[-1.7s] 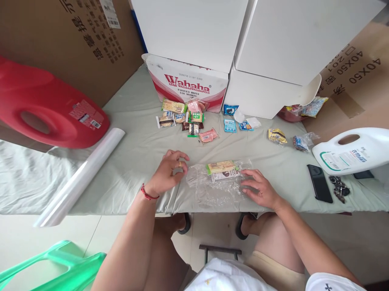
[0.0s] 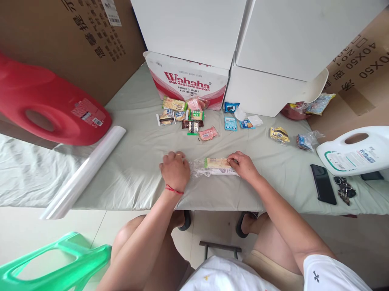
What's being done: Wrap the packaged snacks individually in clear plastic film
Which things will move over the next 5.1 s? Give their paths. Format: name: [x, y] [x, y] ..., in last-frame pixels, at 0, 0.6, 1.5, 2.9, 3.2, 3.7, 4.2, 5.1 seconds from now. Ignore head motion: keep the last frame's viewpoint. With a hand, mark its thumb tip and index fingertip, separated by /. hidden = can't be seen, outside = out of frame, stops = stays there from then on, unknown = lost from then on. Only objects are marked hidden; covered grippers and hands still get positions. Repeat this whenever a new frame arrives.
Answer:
yellow-green and white snack bars in clear film: [219, 167] [230, 169] [232, 168] [210, 172] stops
left hand: [187, 158]/[186, 159] [221, 172]/[231, 165] [221, 175]/[232, 166] [204, 177]/[198, 169] [200, 182]/[190, 184] [188, 177]/[178, 174] [193, 181]/[189, 174] [196, 163]/[192, 169]
right hand: [230, 160]/[227, 162] [251, 153]/[249, 152] [236, 160]/[239, 164] [218, 173]/[216, 163] stops

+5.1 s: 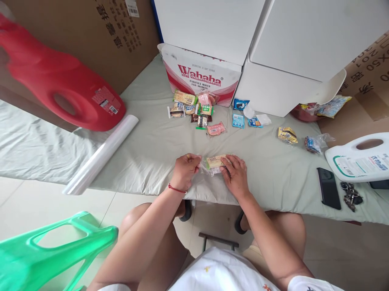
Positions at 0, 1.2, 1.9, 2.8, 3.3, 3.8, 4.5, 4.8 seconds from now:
yellow-green and white snack bars in clear film: [215, 164] [240, 162] [227, 170] [245, 158] [247, 159] [252, 157] [296, 167] [334, 140]
left hand: [203, 156]/[198, 161] [229, 165]/[230, 157] [227, 164]/[229, 145] [240, 156]/[236, 142] [240, 152]/[243, 155] [240, 147]/[242, 148] [261, 174]/[261, 170] [256, 171]/[250, 175]
right hand: [222, 168]/[221, 159] [238, 167]/[241, 148] [227, 173]/[219, 159] [242, 165]/[235, 157] [242, 170]/[234, 164] [244, 168]/[239, 161] [272, 175]/[266, 177] [331, 142]/[329, 149]

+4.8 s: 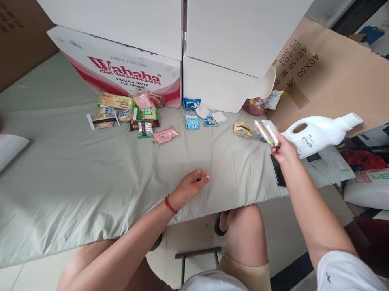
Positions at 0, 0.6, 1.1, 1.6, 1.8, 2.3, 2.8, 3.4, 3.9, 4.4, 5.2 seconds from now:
yellow-green and white snack bars in clear film: [267, 133] [266, 120] stops
blue and brown snack packet in film: [264, 135] [264, 135] [261, 136] [206, 168] [197, 175] [194, 187] [197, 182] [201, 191] [271, 118] [268, 128] [268, 128]
yellow snack packet in film: [243, 129] [243, 129] [243, 129] [243, 129] [243, 129] [243, 129] [243, 129] [243, 129] [243, 129] [243, 129] [227, 148]
left hand: [212, 176]/[209, 181] [211, 177]/[209, 182] [211, 181]/[209, 184] [200, 161]/[206, 167] [207, 171]/[203, 169] [204, 168]/[202, 177] [202, 171]/[204, 171] [205, 175]/[194, 156] [202, 172]/[198, 169] [200, 175]/[200, 175] [199, 177]/[200, 180]
right hand: [275, 132]/[274, 138] [265, 127]/[269, 124] [260, 142]/[265, 133] [225, 168]/[222, 166] [214, 171]/[214, 171] [209, 182]/[207, 175] [206, 175]/[207, 177] [210, 181]/[213, 186] [272, 122]/[270, 123] [243, 141]/[245, 142] [226, 149]/[231, 148]

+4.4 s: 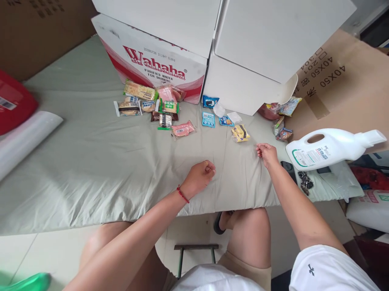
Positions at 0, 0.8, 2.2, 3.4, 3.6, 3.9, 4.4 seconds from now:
yellow snack packet in film: [239, 133] [242, 149] [283, 124] stops
crumpled piece of clear plastic film: [235, 117] [235, 117] [215, 150] [202, 159] [203, 156] [203, 151] [196, 157]
left hand: [214, 172]/[214, 171] [213, 173]/[214, 176] [213, 165]/[210, 159] [205, 162]/[206, 165] [202, 157]/[201, 161] [194, 150]/[192, 156] [200, 157]/[194, 157]
right hand: [256, 144]/[257, 145] [240, 150]/[244, 149] [223, 148]/[228, 153] [209, 158]/[211, 162] [209, 159]/[213, 159] [215, 155]/[221, 156] [211, 161]/[212, 156]

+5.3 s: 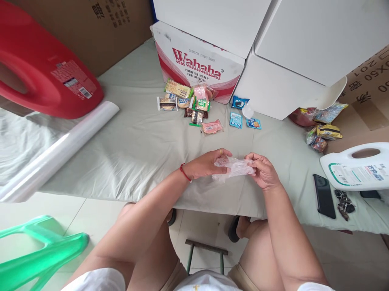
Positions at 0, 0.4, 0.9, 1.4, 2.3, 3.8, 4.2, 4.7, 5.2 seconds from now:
crumpled piece of clear plastic film: [234, 167] [235, 158] [230, 162] [229, 160] [230, 159] [231, 153] [229, 150] [237, 144] [236, 144]
left hand: [232, 170]/[232, 162] [231, 162]/[226, 166] [226, 154]/[220, 147] [220, 148]/[212, 156] [220, 146]/[218, 150] [216, 136]/[209, 140] [214, 135]/[208, 139] [219, 136]/[214, 144] [228, 148]/[222, 150]
right hand: [247, 162]/[246, 161] [233, 159]/[233, 159] [240, 158]/[240, 161] [242, 158]/[243, 160] [247, 157]/[247, 159] [253, 151]/[255, 150] [236, 165]/[233, 160] [244, 159]/[238, 157] [238, 161]/[232, 160]

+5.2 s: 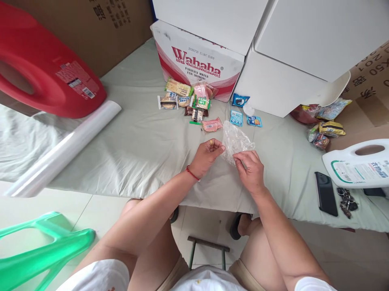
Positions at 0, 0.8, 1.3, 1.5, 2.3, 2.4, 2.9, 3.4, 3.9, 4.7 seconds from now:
crumpled piece of clear plastic film: [235, 141] [233, 146] [236, 147] [233, 146] [225, 161] [230, 158] [240, 160] [234, 159] [229, 158] [236, 170]
left hand: [228, 145]/[222, 147] [222, 142]/[216, 145] [220, 141]/[213, 145] [214, 137]/[208, 140] [217, 142]/[210, 147] [216, 142]/[210, 147] [209, 135]/[203, 140] [243, 179]/[226, 189] [236, 159]/[232, 161] [233, 162]/[228, 170]
right hand: [238, 158]/[232, 157] [258, 149]/[260, 148] [268, 148]/[272, 146] [271, 148]/[274, 146] [237, 158]/[234, 157] [251, 154]/[249, 153] [277, 146]/[281, 150] [266, 148]/[270, 154] [262, 150]/[264, 156] [237, 163]/[237, 160]

